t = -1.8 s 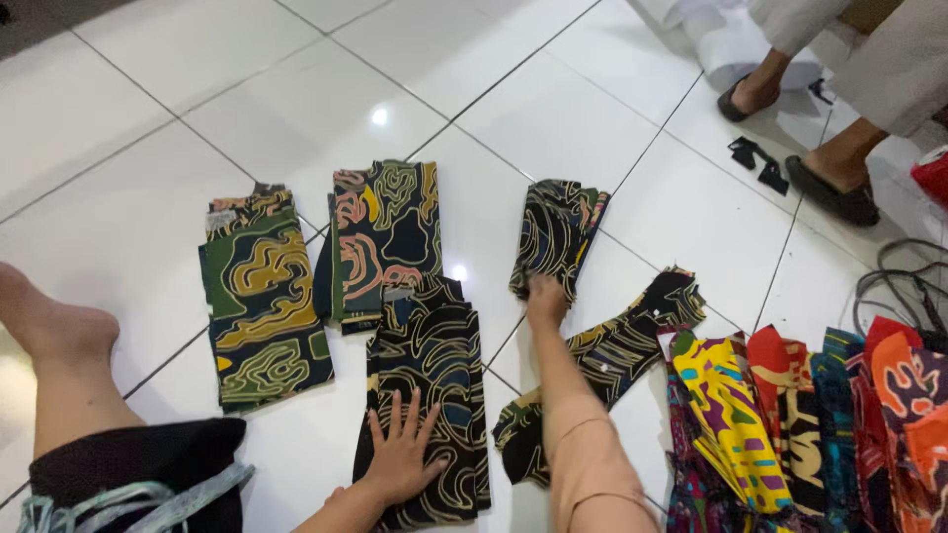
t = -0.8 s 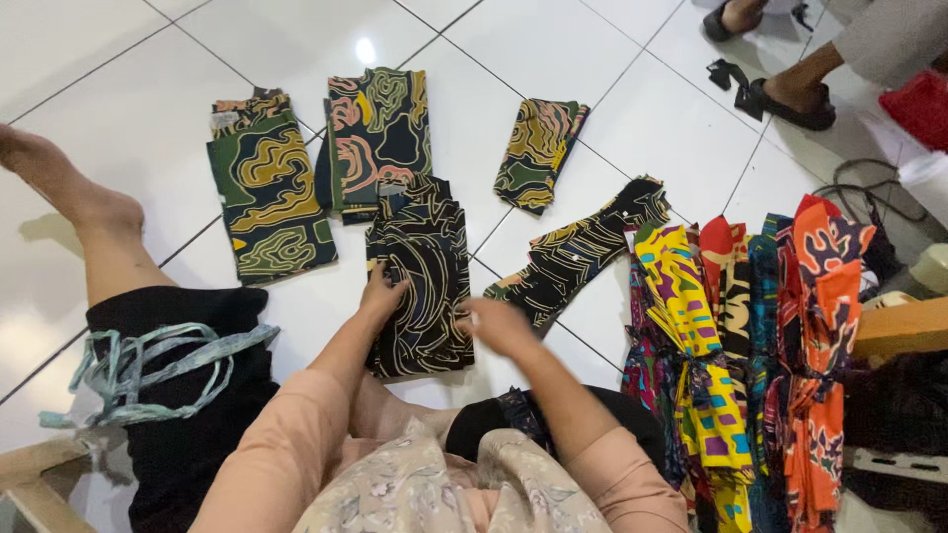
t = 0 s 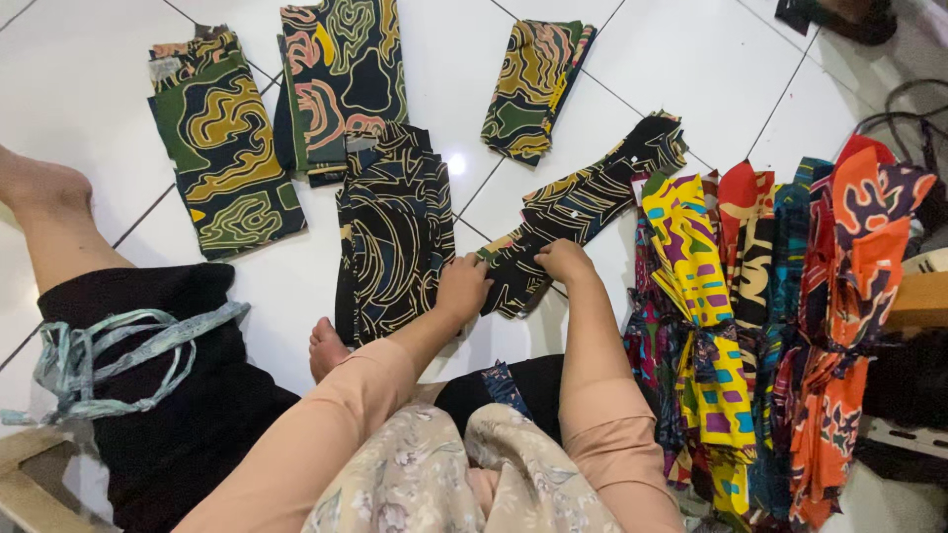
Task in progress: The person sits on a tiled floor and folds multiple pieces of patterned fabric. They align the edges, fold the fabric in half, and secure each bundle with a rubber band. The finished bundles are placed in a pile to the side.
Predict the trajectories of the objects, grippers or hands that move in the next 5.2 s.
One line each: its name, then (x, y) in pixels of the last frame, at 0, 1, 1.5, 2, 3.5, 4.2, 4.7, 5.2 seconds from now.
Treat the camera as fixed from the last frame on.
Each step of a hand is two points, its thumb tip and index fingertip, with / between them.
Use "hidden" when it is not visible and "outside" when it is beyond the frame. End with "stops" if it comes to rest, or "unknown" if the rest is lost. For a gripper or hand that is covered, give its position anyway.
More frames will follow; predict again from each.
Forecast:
long black strip with gold lines: (581, 204) (583, 213) (589, 208) (578, 209) (572, 216) (427, 231) (393, 240) (382, 237)
navy patterned fabric tie: (504, 388) (504, 388) (504, 388) (504, 388) (504, 388) (504, 388) (504, 388) (522, 394)
left hand: (489, 283)/(482, 271) (517, 258)/(510, 253) (529, 274)/(509, 265) (519, 273)/(511, 262) (541, 254)/(534, 253) (406, 314)/(400, 302) (390, 303)/(369, 295) (505, 381)/(522, 354)
right hand: (537, 260)/(542, 253) (589, 241)/(589, 258) (569, 233)/(573, 265) (543, 254)/(549, 254) (576, 240)/(566, 250) (438, 173)/(435, 153) (474, 241)/(473, 231) (533, 416)/(549, 400)

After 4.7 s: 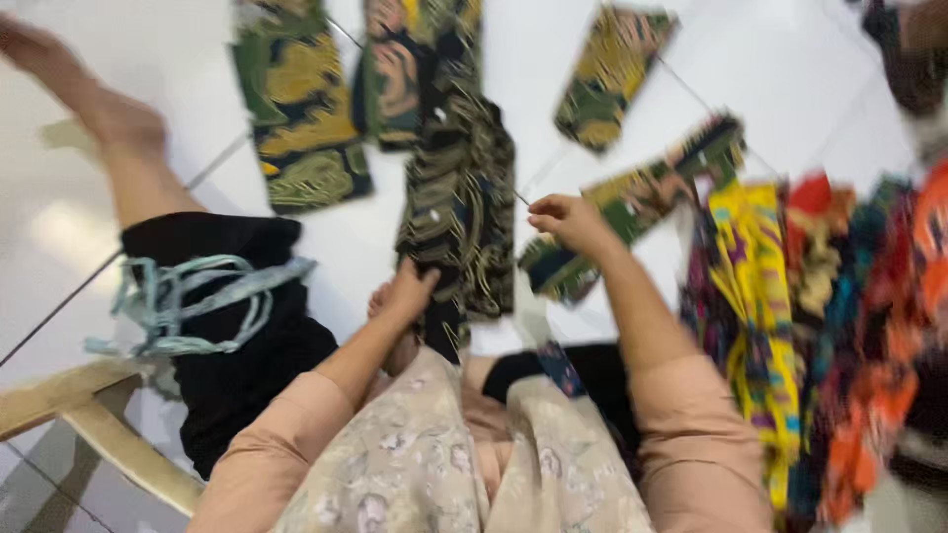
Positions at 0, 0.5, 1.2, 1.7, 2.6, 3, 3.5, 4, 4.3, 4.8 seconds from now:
large black fabric with gold lines: (477, 215) (477, 215) (477, 215) (477, 215) (477, 215) (477, 215) (451, 220) (409, 235) (280, 201) (452, 244)
navy patterned fabric tie: (560, 367) (576, 377) (586, 375) (599, 379) (642, 315) (660, 188) (576, 191) (572, 192) (516, 231) (484, 246)
left hand: (435, 277)/(414, 268) (556, 362)/(575, 337) (580, 369)/(579, 354) (595, 376)/(585, 360) (531, 479)/(593, 459) (415, 333)/(429, 325) (427, 230)/(409, 222) (414, 218)/(398, 204) (284, 202)/(282, 181) (453, 242)/(440, 222)
right hand: (531, 223)/(529, 212) (584, 397)/(601, 383) (591, 385)/(600, 375) (615, 383)/(611, 375) (751, 318)/(754, 323) (676, 177)/(674, 167) (470, 242)/(486, 231) (502, 219)/(520, 199) (428, 221)/(430, 219) (488, 271)/(500, 258)

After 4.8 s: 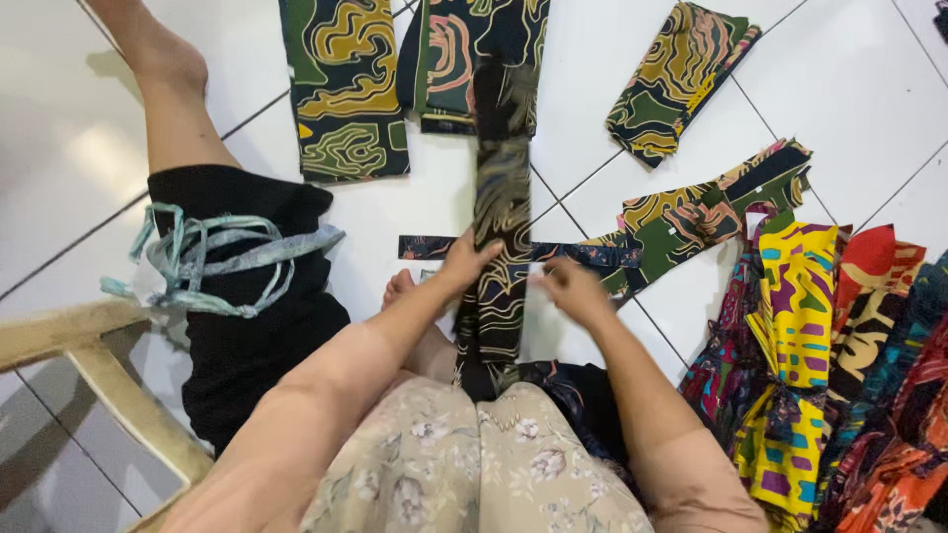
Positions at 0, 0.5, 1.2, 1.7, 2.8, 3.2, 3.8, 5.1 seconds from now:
navy patterned fabric tie: (533, 252) (538, 250) (492, 260) (502, 247) (497, 246) (487, 246) (505, 238) (488, 226)
left hand: (503, 242)/(492, 218) (442, 245)/(443, 234) (494, 250)/(504, 227) (495, 238)/(500, 235) (486, 252)/(477, 251) (440, 256)/(446, 256) (500, 248)/(514, 232) (495, 224)/(491, 225)
right hand: (533, 279)/(546, 267) (596, 230)/(595, 231) (499, 260)/(492, 251) (515, 250)/(517, 212) (507, 250)/(506, 248) (515, 243)/(520, 241) (514, 245)/(521, 243) (502, 256)/(497, 238)

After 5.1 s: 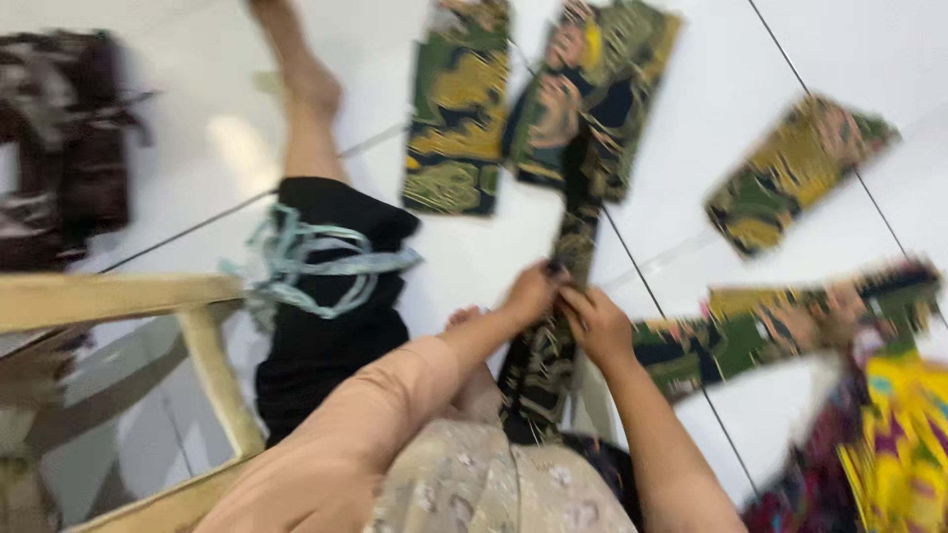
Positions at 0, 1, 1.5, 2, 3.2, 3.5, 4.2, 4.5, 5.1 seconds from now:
large black fabric with gold lines: (563, 289) (583, 259) (566, 302) (601, 280) outside stops
navy patterned fabric tie: (558, 277) (569, 290) (574, 297) (604, 308) hidden hidden hidden hidden hidden
large navy-green fabric with salmon swirls: (590, 92) (590, 92) (590, 92) (590, 92) (590, 92) (599, 93) (571, 198) (577, 231) (577, 231)
small green fabric with mustard swirls: (797, 170) (797, 170) (797, 170) (797, 170) (797, 170) (797, 170) (797, 170) (797, 170) (767, 155)
left hand: (565, 275)/(561, 276) (562, 320)/(564, 302) (560, 307)/(559, 298) (548, 298)/(550, 286) (521, 277)/(516, 236) (529, 297)/(520, 238) (491, 261)/(495, 241) (482, 228)/(475, 209) (449, 165)/(450, 156)
right hand: (568, 307)/(566, 289) (557, 291)/(553, 289) (588, 301)/(588, 295) (564, 322)/(610, 277) (786, 329)/(796, 308) (626, 175)/(631, 177) (634, 279)/(641, 272) (635, 304)/(641, 302) (723, 204)/(726, 202)

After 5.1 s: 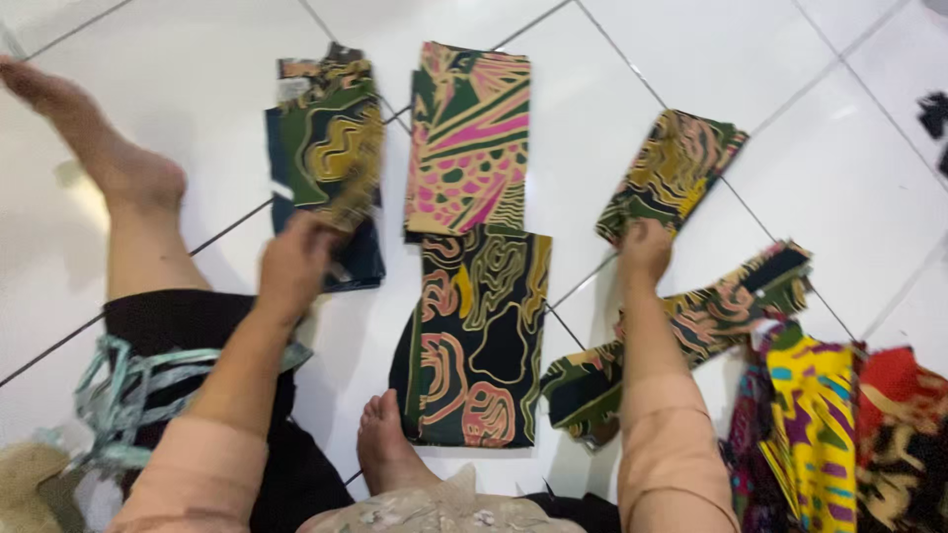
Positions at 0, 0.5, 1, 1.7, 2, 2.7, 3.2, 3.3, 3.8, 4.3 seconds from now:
large green fabric with mustard swirls: (326, 155) (319, 166) (442, 295) (457, 344) (456, 354) (461, 350) (461, 359) (463, 349) stops
small green fabric with mustard swirls: (671, 178) (700, 183) (681, 239) (440, 330) (442, 318) (453, 340) (495, 346) (514, 324) stops
left hand: (329, 235)/(328, 224) (269, 211)/(281, 206) (483, 391)/(495, 370) (455, 452)/(485, 425) (463, 456)/(491, 430) (456, 459)/(479, 434) (475, 468)/(471, 462) (484, 448)/(481, 439) (566, 383)/(559, 367) (556, 363)/(550, 357)
right hand: (636, 227)/(639, 223) (728, 206)/(727, 212) (709, 268)/(727, 229) (484, 345)/(508, 316) (487, 312)/(496, 298) (482, 346)/(489, 332) (517, 364)/(520, 356) (563, 363)/(563, 359) (667, 348)/(667, 342) (628, 358)/(640, 348)

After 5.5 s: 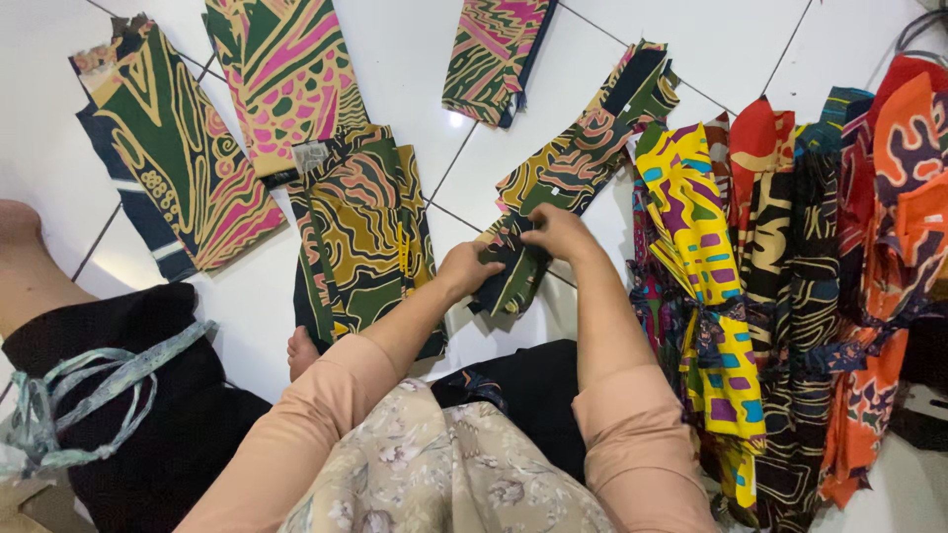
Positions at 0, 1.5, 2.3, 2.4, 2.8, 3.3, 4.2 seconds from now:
long green and navy patterned strip: (563, 181) (361, 228) (234, 363) (179, 377) (213, 374) (348, 321) (342, 330)
long pink, tan and green strip: hidden (365, 118) (242, 361) (220, 422) (200, 409) (376, 304) (435, 268)
left hand: (505, 265)/(494, 257) (260, 415)/(208, 385) (180, 368)/(209, 335) (173, 378)/(193, 357) (160, 395)/(209, 358) (339, 338)/(347, 325) (295, 302)/(316, 296)
right hand: (527, 235)/(541, 216) (383, 392)/(374, 353) (322, 442)/(251, 439) (307, 465)/(232, 477) (319, 438)/(264, 428) (352, 353)/(352, 341) (474, 250)/(473, 234)

